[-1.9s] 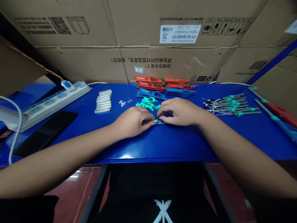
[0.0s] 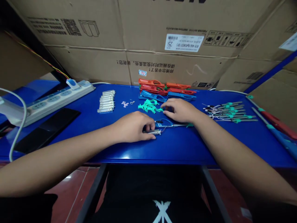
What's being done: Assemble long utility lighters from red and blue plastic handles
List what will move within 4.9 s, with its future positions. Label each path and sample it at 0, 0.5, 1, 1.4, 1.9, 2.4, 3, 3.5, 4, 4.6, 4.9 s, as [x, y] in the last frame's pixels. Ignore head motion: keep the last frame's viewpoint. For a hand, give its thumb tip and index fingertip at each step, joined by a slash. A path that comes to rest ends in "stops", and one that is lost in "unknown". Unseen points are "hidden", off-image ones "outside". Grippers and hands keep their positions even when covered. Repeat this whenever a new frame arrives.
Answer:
blue lighter handle half with wired nozzle: [165, 124] [165, 124] [165, 124] [165, 124] [160, 125] [161, 125] [160, 124] [159, 125] stops
clear lighter fuel tank: [154, 133] [153, 139] stops
green plastic trigger: [160, 110] [157, 108] [163, 115] [165, 120] [164, 123] stops
left hand: [155, 138]/[153, 132] [159, 106]/[158, 115] [165, 111]/[156, 118] [157, 116]/[156, 116] [157, 122]/[156, 123] [156, 121]/[156, 123] [156, 121]/[161, 120] [156, 120]/[163, 121] [156, 120]/[162, 121] [153, 124]/[155, 123] [153, 124]/[154, 124]
right hand: [164, 113]/[160, 109] [160, 111]/[161, 106] [165, 120]/[163, 112] [171, 122]/[169, 124] [172, 125]/[173, 129] [171, 126]/[174, 130] [172, 125]/[173, 129] [169, 125]/[168, 130] [165, 125]/[168, 129] stops

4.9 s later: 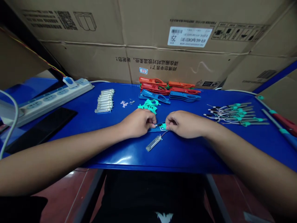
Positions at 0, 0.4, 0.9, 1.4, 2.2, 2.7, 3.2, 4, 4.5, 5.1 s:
left hand: [154, 126]/[154, 126] [154, 126]/[154, 126] [153, 126]/[153, 127] [153, 126]/[153, 126] [154, 127]/[153, 126] [154, 126]/[154, 126] [156, 127]/[161, 125] [155, 129]/[157, 128] stops

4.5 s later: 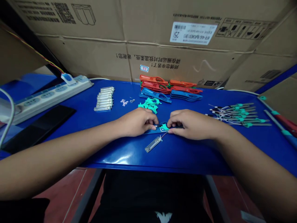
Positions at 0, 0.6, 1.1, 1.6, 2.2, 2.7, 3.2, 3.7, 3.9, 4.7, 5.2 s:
blue lighter handle half with wired nozzle: [160, 130] [160, 129] [160, 128] [160, 128] [162, 127] [163, 127] [165, 126] [163, 127] stops
left hand: [155, 127]/[157, 127] [155, 128]/[158, 126] [155, 127]/[157, 126] [156, 127]/[157, 125] [155, 125]/[163, 129] [156, 124]/[164, 131] [155, 125]/[164, 130] [155, 125]/[164, 131] [155, 125]/[164, 124] [156, 126]/[162, 126] [157, 127]/[160, 126]
right hand: [170, 130]/[169, 131] [173, 130]/[173, 134] [171, 126]/[168, 130] [172, 126]/[170, 128] [170, 126]/[169, 129] [170, 127]/[169, 130] [177, 128]/[173, 129] [170, 127]/[167, 130] [166, 125]/[168, 129] [170, 129]/[168, 130] [171, 126]/[172, 128]

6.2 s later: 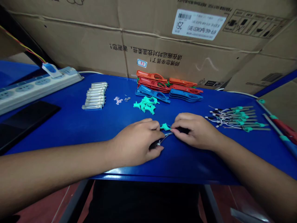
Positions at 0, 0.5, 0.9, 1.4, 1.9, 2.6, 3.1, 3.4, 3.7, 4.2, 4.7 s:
blue lighter handle half with wired nozzle: [167, 133] [167, 132] [162, 134] [160, 134] [161, 134] [159, 136] [158, 137] [159, 137] [160, 138] [161, 137] [163, 138]
clear lighter fuel tank: [155, 145] [156, 146] [149, 150] stops
green plastic trigger: [165, 127] [165, 130] [164, 131] [167, 130] [166, 130] [163, 132] [162, 134] [161, 135] [161, 136] [162, 139] [159, 137]
left hand: [162, 147]/[164, 141] [163, 147]/[162, 146] [157, 127]/[161, 127] [157, 128]/[157, 130] [157, 129]/[162, 127] [158, 129]/[166, 129] [155, 130]/[166, 134] [153, 131]/[166, 135] [150, 132]/[165, 137] [149, 133]/[164, 137] [148, 132]/[164, 131]
right hand: [174, 131]/[171, 132] [175, 133]/[171, 135] [174, 133]/[172, 136] [176, 134]/[174, 136] [175, 133]/[174, 136] [171, 134]/[169, 136] [169, 137]/[169, 141] [167, 138]/[166, 140] [171, 141]/[167, 141] [171, 144]/[167, 142] [171, 144]/[166, 135]

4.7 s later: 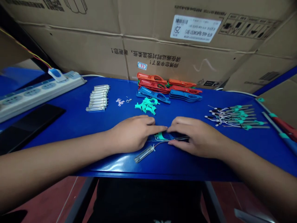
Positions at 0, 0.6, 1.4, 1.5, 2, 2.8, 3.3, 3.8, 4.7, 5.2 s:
blue lighter handle half with wired nozzle: [164, 137] [163, 137] [164, 138] [164, 136] [160, 129] [155, 131] [155, 132] [153, 133] [156, 132] [157, 132]
green plastic trigger: [160, 136] [161, 139] [161, 140] [160, 138] [161, 128] [160, 128] [159, 129] [158, 129] [160, 130] [162, 129]
left hand: [149, 132]/[165, 130] [158, 143]/[160, 133] [159, 144]/[159, 143] [159, 142]/[161, 137] [152, 128]/[154, 126] [152, 129]/[151, 129] [153, 129]/[151, 129] [149, 131]/[153, 129] [150, 130]/[151, 130] [151, 131]/[157, 131]
right hand: [171, 143]/[167, 134] [170, 145]/[167, 138] [166, 144]/[164, 145] [168, 142]/[163, 139] [168, 131]/[165, 123] [165, 132]/[169, 133] [158, 130]/[168, 132] [160, 131]/[166, 133] [166, 132]/[166, 136] [169, 131]/[169, 132]

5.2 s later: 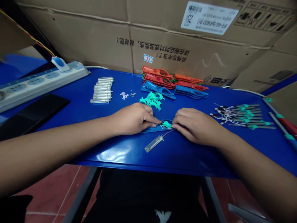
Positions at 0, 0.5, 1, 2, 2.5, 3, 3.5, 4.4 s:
green plastic trigger: [167, 125] [172, 117] [171, 117] [170, 117] [171, 125] [168, 124] [166, 125] [162, 124]
left hand: [155, 125]/[162, 126] [156, 125]/[163, 124] [154, 126]/[165, 131] [157, 138]/[164, 133] [157, 132]/[167, 129] [160, 124]/[160, 123] [156, 122]/[160, 123] [155, 121]/[164, 121]
right hand: [174, 126]/[174, 128] [180, 121]/[178, 122] [179, 119]/[177, 121] [177, 120]/[176, 118] [181, 129]/[179, 132] [178, 127]/[175, 131] [175, 128]/[174, 133] [170, 127]/[170, 131]

